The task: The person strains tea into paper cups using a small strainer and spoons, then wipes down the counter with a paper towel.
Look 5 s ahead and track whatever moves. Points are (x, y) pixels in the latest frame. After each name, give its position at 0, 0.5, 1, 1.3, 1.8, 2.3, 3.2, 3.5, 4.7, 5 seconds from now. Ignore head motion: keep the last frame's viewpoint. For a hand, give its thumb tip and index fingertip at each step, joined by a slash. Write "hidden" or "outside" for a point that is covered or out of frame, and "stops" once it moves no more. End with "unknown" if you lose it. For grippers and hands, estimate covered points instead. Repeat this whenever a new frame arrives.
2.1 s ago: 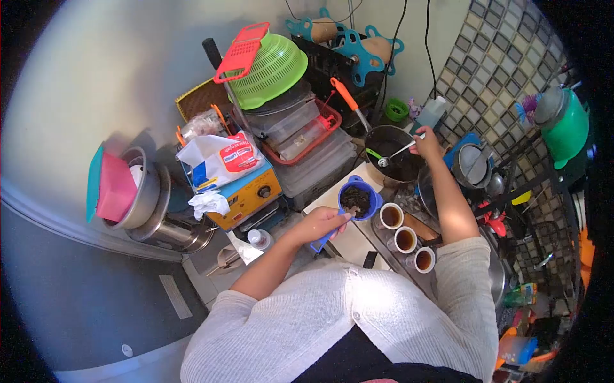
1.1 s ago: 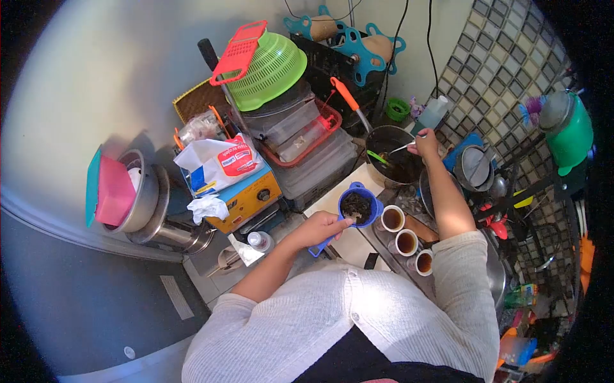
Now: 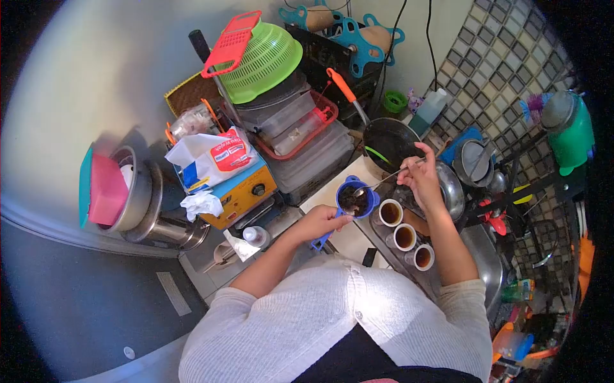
long metal spoon: (386, 179) (407, 140) (397, 142) (391, 148) (383, 185) (374, 206) (369, 204) (357, 208) (324, 220) (327, 220)
green plastic ladle: (377, 154) (377, 154) (377, 154) (377, 154) (377, 154) (377, 154) (377, 154) (377, 154) (377, 154) (384, 136)
left hand: (350, 219)/(338, 230) (346, 223)/(334, 228) (344, 216)/(340, 220) (339, 217)/(338, 220) (336, 216)/(338, 218) (339, 214)/(343, 217) (343, 217)/(342, 224) (342, 215)/(341, 223) (343, 217)/(333, 225) (345, 219)/(336, 224)
right hand: (412, 160)/(416, 145) (432, 124)/(426, 126) (423, 140)/(418, 139) (420, 145)/(415, 144) (411, 183)/(406, 179) (386, 208)/(384, 205) (376, 201)/(377, 198) (362, 195)/(363, 193) (384, 148)/(380, 141) (381, 141)/(380, 137)

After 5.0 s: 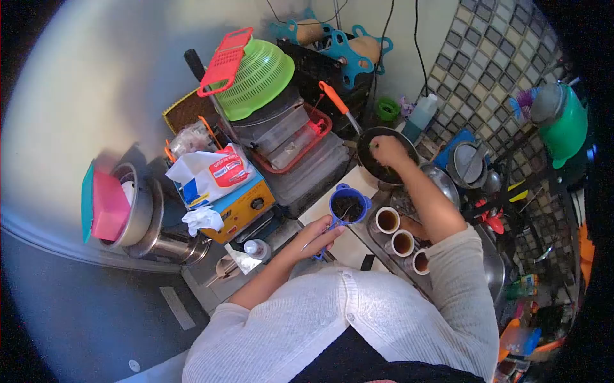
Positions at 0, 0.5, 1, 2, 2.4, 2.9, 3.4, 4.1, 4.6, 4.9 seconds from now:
green plastic ladle: (375, 146) (389, 146) (390, 168) (391, 154) (401, 160) (390, 153) (384, 163) (390, 157) (384, 172) (372, 191)
right hand: (375, 150)/(374, 146) (405, 159)/(402, 154) (398, 167)/(395, 170) (418, 151)/(410, 153) (407, 153)/(408, 154) (394, 160)/(392, 156) (395, 162)/(391, 160) (416, 152)/(408, 152) (418, 166)/(408, 168) (407, 196)/(399, 194)

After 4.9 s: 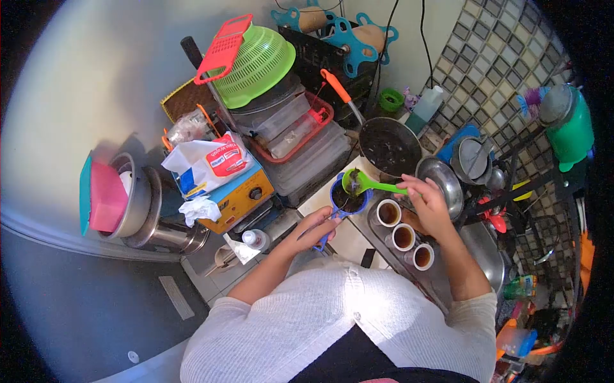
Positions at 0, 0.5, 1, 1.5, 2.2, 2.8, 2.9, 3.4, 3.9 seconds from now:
green plastic ladle: (374, 186) (369, 200) (402, 147) (400, 153) (386, 149) (394, 152) (391, 160) (373, 189) (375, 191)
right hand: (409, 190)/(402, 187) (404, 225)/(394, 219) (419, 161)/(413, 154) (409, 164)/(408, 162) (413, 143)/(404, 143) (428, 146)/(418, 146) (428, 151)/(417, 152) (408, 197)/(400, 192) (410, 225)/(402, 214)

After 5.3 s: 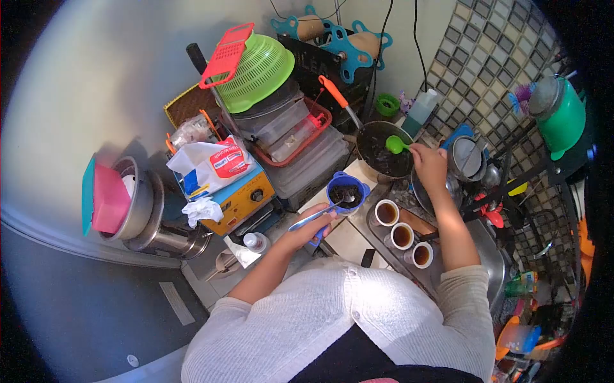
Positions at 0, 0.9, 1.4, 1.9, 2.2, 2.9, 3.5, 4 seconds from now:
green plastic ladle: (402, 146) (384, 152) (402, 148) (391, 146) (384, 145) (388, 156) (391, 153) (372, 183)
right hand: (416, 150)/(416, 147) (409, 143)/(404, 143) (420, 140)/(419, 137) (394, 143)/(397, 142) (386, 152)/(388, 149) (409, 149)/(407, 149) (421, 145)/(419, 146) (404, 190)/(403, 190)

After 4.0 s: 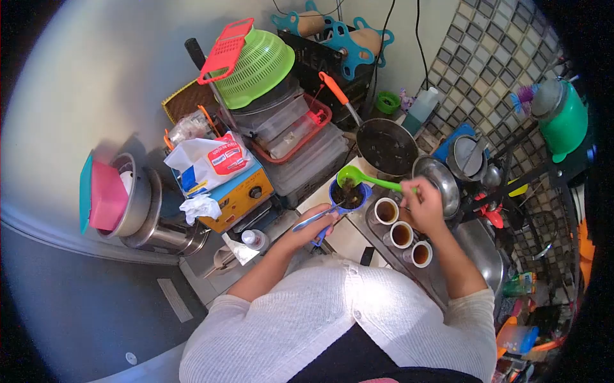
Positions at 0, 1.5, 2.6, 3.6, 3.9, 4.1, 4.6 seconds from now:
small blue tea strainer: (347, 194) (346, 197) (344, 193) (348, 183) (351, 184) (363, 188) (411, 205)
long metal spoon: (322, 214) (376, 193) (377, 195) (381, 186) (389, 187) (398, 195) (433, 227)
green plastic ladle: (372, 181) (370, 149) stops
left hand: (336, 213)/(337, 219) (339, 217)/(341, 221) (336, 208)/(339, 219) (338, 198)/(341, 211) (340, 198)/(343, 212) (353, 202)/(354, 217) (402, 212)/(397, 227)
right hand: (405, 189)/(404, 189) (395, 192)/(389, 189) (390, 189)/(384, 190) (407, 174)/(395, 179) (418, 178)/(406, 181) (423, 189)/(412, 190) (438, 227)/(432, 228)

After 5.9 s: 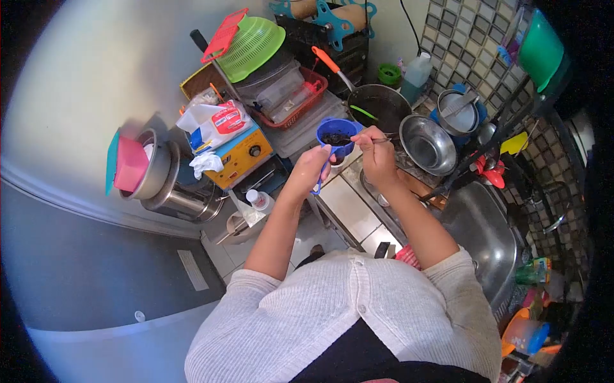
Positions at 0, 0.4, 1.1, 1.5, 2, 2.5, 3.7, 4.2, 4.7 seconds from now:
small blue tea strainer: (336, 138) (350, 134) (411, 177) (408, 175) (407, 175) (407, 175) (405, 179) stops
long metal spoon: (363, 141) (386, 136) (439, 182) (451, 172) (435, 194) (454, 176) (435, 188) (408, 196) (406, 186)
left hand: (327, 146)/(333, 161) (340, 150)/(343, 167) (399, 186)/(393, 203) (394, 188)/(389, 204) (393, 187)/(387, 203) (392, 189)/(385, 204) (393, 191)/(388, 207) stops
right hand: (363, 134)/(359, 141) (390, 135)/(380, 142) (455, 174)/(443, 182) (472, 169)/(458, 170) (435, 192)/(431, 197) (476, 171)/(464, 173) (447, 183)/(439, 183) (407, 210)/(409, 207) (415, 194)/(413, 191)

